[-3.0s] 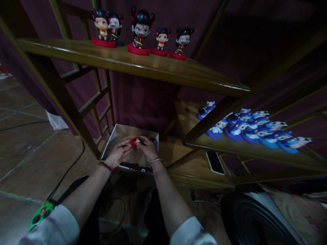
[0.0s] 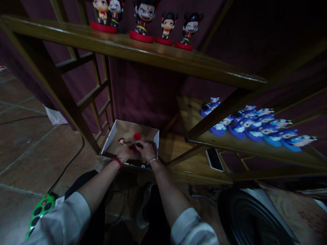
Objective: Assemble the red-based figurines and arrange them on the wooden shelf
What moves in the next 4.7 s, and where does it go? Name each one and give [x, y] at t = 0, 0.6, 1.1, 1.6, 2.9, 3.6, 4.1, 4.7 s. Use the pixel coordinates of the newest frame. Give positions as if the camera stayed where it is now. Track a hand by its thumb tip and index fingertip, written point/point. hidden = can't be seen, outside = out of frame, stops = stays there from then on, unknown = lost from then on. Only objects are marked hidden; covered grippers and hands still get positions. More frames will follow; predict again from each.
right hand: [137, 148]/[134, 144] [137, 148]/[133, 145] [139, 149]/[133, 144] [139, 149]/[133, 144] [137, 149]/[134, 144] [136, 147]/[134, 141] [137, 148]/[134, 141] [143, 152]/[141, 140]

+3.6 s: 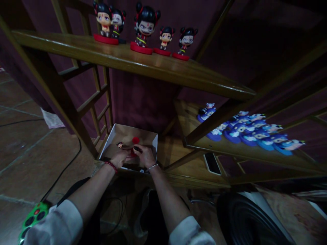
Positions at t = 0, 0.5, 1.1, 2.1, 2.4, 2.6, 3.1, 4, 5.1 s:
child figurine on red base: [135, 150] [135, 151] [137, 157] hidden hidden hidden hidden hidden [153, 9]
left hand: [132, 151]/[135, 149] [132, 152]/[135, 149] [136, 156]/[136, 156] [138, 160]/[141, 159] unknown
right hand: [135, 151]/[133, 146] [136, 153]/[133, 145] [142, 157]/[140, 144] [162, 178]/[147, 144] unknown

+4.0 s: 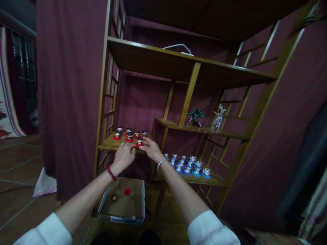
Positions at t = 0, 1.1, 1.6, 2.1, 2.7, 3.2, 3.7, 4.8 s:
child figurine on red base: [139, 142] [131, 144] [130, 142] [129, 141] [129, 139] stops
grinning figurine on red base: [129, 137] [129, 137] [130, 135] [130, 135] [138, 137] [143, 139] stops
left hand: [135, 149]/[138, 147] [131, 142]/[129, 142] [129, 142]/[127, 141] [131, 144]/[128, 140] [131, 141]/[129, 135] [131, 140]/[130, 135] [132, 140]/[131, 134] [119, 198]/[123, 193]
right hand: [138, 148]/[140, 138] [134, 146]/[134, 136] [131, 141]/[128, 136] [130, 140]/[129, 137] [138, 139]/[139, 138] [141, 141]/[142, 139] [141, 141]/[141, 138] [144, 160]/[143, 151]

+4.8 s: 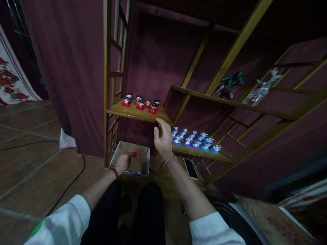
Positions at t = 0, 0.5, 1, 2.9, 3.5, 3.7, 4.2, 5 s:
black-haired child figurine: [125, 156] [125, 156] [125, 152] [126, 148] [126, 151] [126, 151] [124, 152] [128, 152]
round red base: [134, 154] [134, 154] [134, 154] [132, 154] [130, 160] stops
left hand: [129, 159]/[132, 155] [125, 168]/[128, 166] [124, 161]/[126, 158] [125, 157]/[126, 156] [124, 156]/[125, 152] [122, 156]/[123, 156] [125, 160]/[122, 163] [126, 160]/[127, 159]
right hand: [158, 128]/[156, 120] [141, 156]/[138, 151] unknown

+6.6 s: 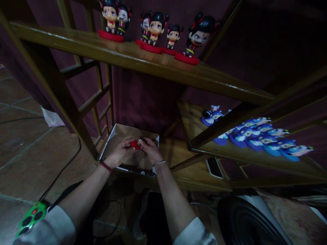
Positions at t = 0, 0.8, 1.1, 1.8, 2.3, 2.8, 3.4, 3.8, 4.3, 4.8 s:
black-haired child figurine: [140, 142] [139, 141] [140, 141] [141, 143] [142, 154] [143, 165] hidden hidden hidden hidden
round red base: [134, 144] [135, 144] [134, 144] [135, 146] [135, 159] [129, 176] hidden hidden hidden hidden
left hand: [137, 149]/[136, 141] [137, 148]/[136, 140] [136, 148]/[137, 140] [135, 147]/[137, 141] [132, 160]/[137, 152] [125, 190]/[136, 165] unknown
right hand: [140, 141]/[141, 139] [139, 142]/[140, 137] [138, 144]/[141, 138] [138, 145]/[139, 139] [138, 157]/[139, 149] [136, 173]/[137, 155] unknown

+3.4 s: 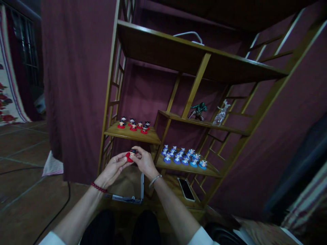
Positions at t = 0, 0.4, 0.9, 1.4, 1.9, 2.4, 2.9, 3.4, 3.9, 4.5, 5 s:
black-haired child figurine: [133, 154] [135, 142] [139, 137] [140, 134] [136, 130] [135, 130] [136, 130] [136, 131] [136, 131] [136, 131] [140, 130]
round red base: [129, 158] [132, 147] [137, 142] [139, 137] [135, 134] [134, 134] [134, 134] [135, 134] [135, 134] [135, 134] [139, 134]
left hand: [129, 159]/[132, 154] [132, 148]/[134, 143] [136, 142]/[137, 138] [138, 138]/[138, 134] [133, 135]/[135, 130] [135, 135]/[135, 127] [137, 135]/[135, 129] [137, 134]/[134, 128] [137, 134]/[135, 129] [138, 134]/[135, 129] [140, 134]/[138, 129]
right hand: [132, 157]/[130, 150] [136, 146]/[137, 134] [138, 145]/[138, 135] [138, 140]/[140, 130] [134, 136]/[138, 126] [138, 136]/[141, 126] [146, 132]/[151, 125] [143, 132]/[145, 126] unknown

